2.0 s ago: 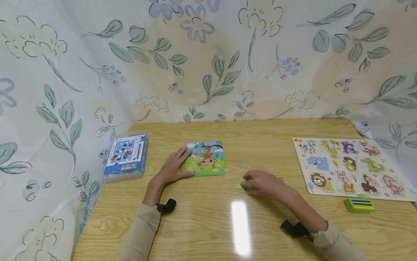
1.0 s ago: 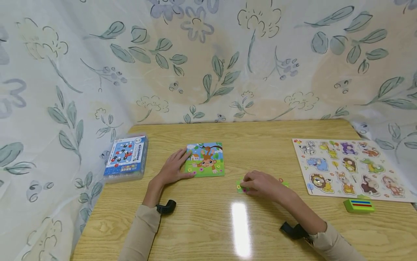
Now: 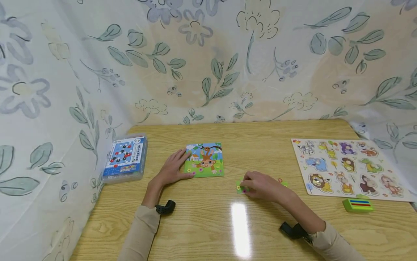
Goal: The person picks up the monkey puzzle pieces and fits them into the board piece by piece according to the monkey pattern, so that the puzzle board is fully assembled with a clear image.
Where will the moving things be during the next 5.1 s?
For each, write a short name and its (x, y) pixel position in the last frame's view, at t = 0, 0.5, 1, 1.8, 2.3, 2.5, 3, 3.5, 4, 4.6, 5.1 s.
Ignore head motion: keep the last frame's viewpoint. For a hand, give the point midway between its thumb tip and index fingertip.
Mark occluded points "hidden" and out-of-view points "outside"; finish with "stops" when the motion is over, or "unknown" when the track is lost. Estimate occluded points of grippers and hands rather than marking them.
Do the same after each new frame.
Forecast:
green corner puzzle piece with yellow flower: (241, 188) (241, 189) (224, 179) (191, 167) stops
right hand: (245, 192) (245, 193) (227, 182) (196, 170) (195, 172) stops

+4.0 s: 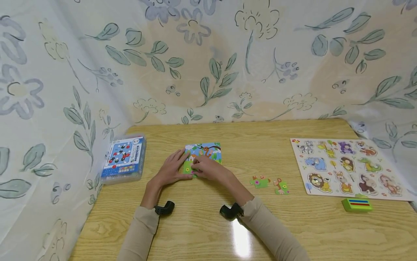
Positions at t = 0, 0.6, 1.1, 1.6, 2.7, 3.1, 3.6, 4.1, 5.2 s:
right hand: (194, 173) (195, 174) (194, 174) (194, 174) (257, 180) (260, 183) stops

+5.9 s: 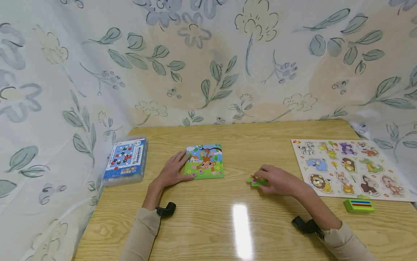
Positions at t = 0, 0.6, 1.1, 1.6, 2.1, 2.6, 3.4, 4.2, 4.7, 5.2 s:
green puzzle piece with pink flower and monkey face: (259, 181) (253, 175) (248, 176) (241, 175) (234, 173) (213, 170) (203, 170) (201, 169) stops
right hand: (259, 183) (257, 176) (253, 179) (244, 177) (240, 176) (219, 176) (205, 172) stops

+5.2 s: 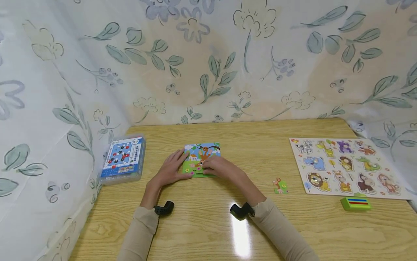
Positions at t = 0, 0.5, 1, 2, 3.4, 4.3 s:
right hand: (204, 173) (204, 174) (203, 174) (234, 168) (285, 190) (279, 187)

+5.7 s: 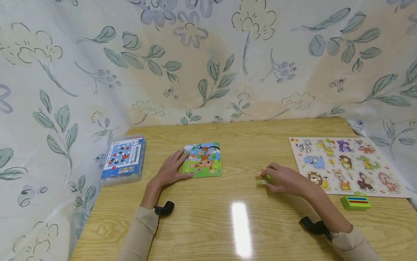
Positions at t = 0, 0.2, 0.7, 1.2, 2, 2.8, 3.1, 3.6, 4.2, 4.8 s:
green corner puzzle piece with monkey ear: (264, 179) (260, 177) (222, 170) (212, 166) stops
right hand: (266, 182) (262, 179) (226, 173) (213, 167) (215, 168) (213, 170) stops

